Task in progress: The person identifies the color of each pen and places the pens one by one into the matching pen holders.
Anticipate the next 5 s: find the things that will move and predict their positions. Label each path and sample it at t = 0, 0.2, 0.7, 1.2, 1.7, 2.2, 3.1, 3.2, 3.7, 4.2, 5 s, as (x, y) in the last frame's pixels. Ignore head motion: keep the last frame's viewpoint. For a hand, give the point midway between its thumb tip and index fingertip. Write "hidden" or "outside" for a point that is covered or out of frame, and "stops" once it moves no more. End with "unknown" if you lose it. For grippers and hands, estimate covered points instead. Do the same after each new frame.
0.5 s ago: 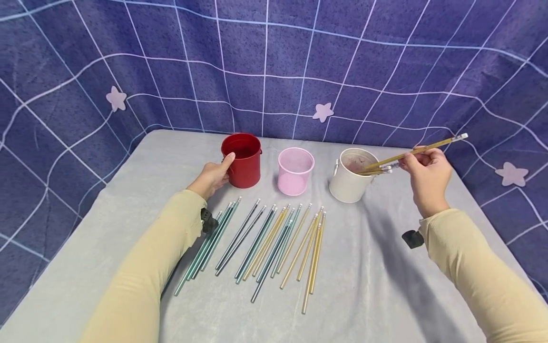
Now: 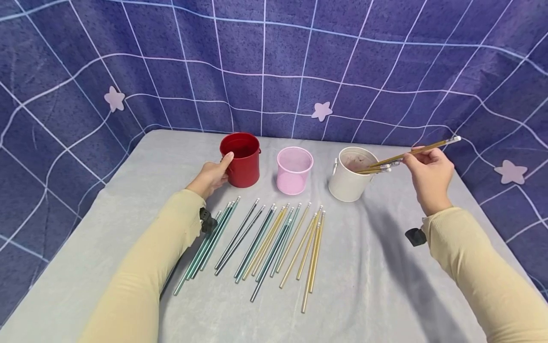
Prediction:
gold pencil: (408, 155) (403, 156) (397, 159) (389, 164) (378, 167) stops
gold pencil: (317, 252) (317, 252) (317, 252) (317, 252) (317, 252) (317, 252) (317, 252) (317, 252) (317, 252) (316, 250) (320, 238)
right hand: (403, 153) (400, 152) (391, 155) (390, 156) (385, 158) (394, 160) (329, 227) (322, 233) (316, 236) (314, 234) (320, 223)

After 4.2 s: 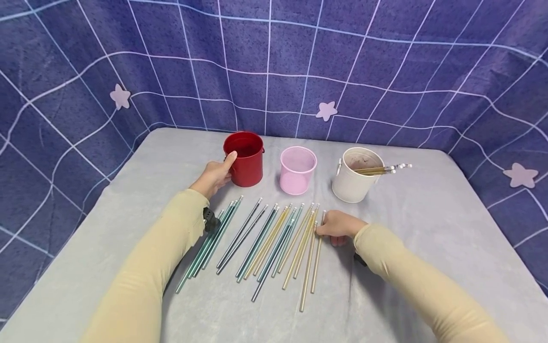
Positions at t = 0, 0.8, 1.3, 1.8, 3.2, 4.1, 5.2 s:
gold pencil: (319, 252) (322, 239) (339, 187) (357, 162) (377, 159) (377, 167) (379, 167)
right hand: (317, 235) (323, 223) (336, 187) (354, 164) (370, 161) (365, 173) (347, 215)

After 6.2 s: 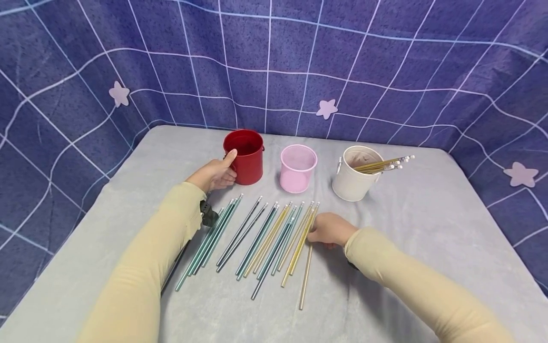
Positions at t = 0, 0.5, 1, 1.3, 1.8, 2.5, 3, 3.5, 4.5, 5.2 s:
gold pencil: (307, 265) (322, 255) (336, 197) (356, 171) (376, 140) (376, 161) (372, 164) (378, 166) (378, 168) hidden
right hand: (311, 241) (313, 230) (333, 185) (354, 165) (377, 139) (373, 164) (368, 168) (365, 174) (333, 211) (310, 226)

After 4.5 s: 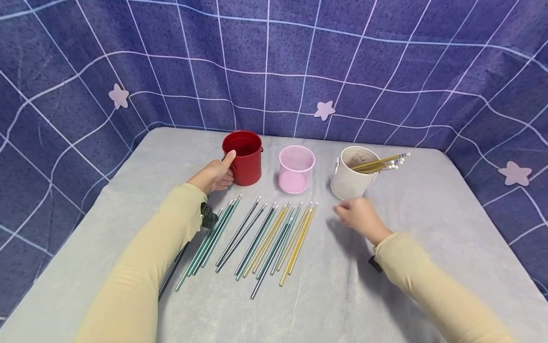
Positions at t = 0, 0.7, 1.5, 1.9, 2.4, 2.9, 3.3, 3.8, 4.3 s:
gold pencil: (302, 239) (303, 239) (312, 242) (316, 230) (321, 211) (328, 175) (348, 156) (383, 146) (381, 152)
right hand: (331, 210) (309, 226) (308, 229) (312, 216) (318, 199) (326, 173) (344, 156) (381, 144) (377, 151)

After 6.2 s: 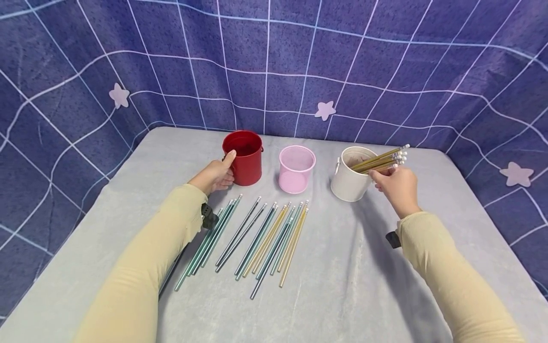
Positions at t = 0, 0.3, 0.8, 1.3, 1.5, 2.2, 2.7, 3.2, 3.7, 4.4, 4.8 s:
gold pencil: (294, 247) (294, 247) (294, 247) (294, 247) (292, 248) (300, 246) (297, 216) (304, 195) (322, 173) (376, 144) (398, 146)
right hand: (367, 175) (363, 187) (322, 221) (300, 230) (297, 233) (297, 229) (293, 208) (300, 190) (318, 173) (371, 144) (393, 145)

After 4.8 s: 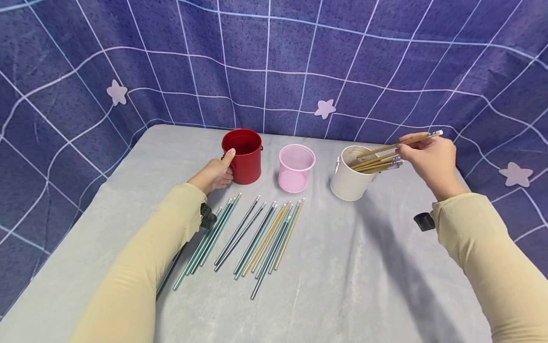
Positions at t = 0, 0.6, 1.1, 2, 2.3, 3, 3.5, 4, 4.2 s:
gold pencil: (399, 145) (394, 152) (380, 154) (376, 160) (375, 162) (375, 166) (380, 168) hidden hidden
right hand: (394, 145) (392, 152) (374, 155) (366, 167) (362, 172) (369, 170) (370, 179) (329, 213) (312, 217)

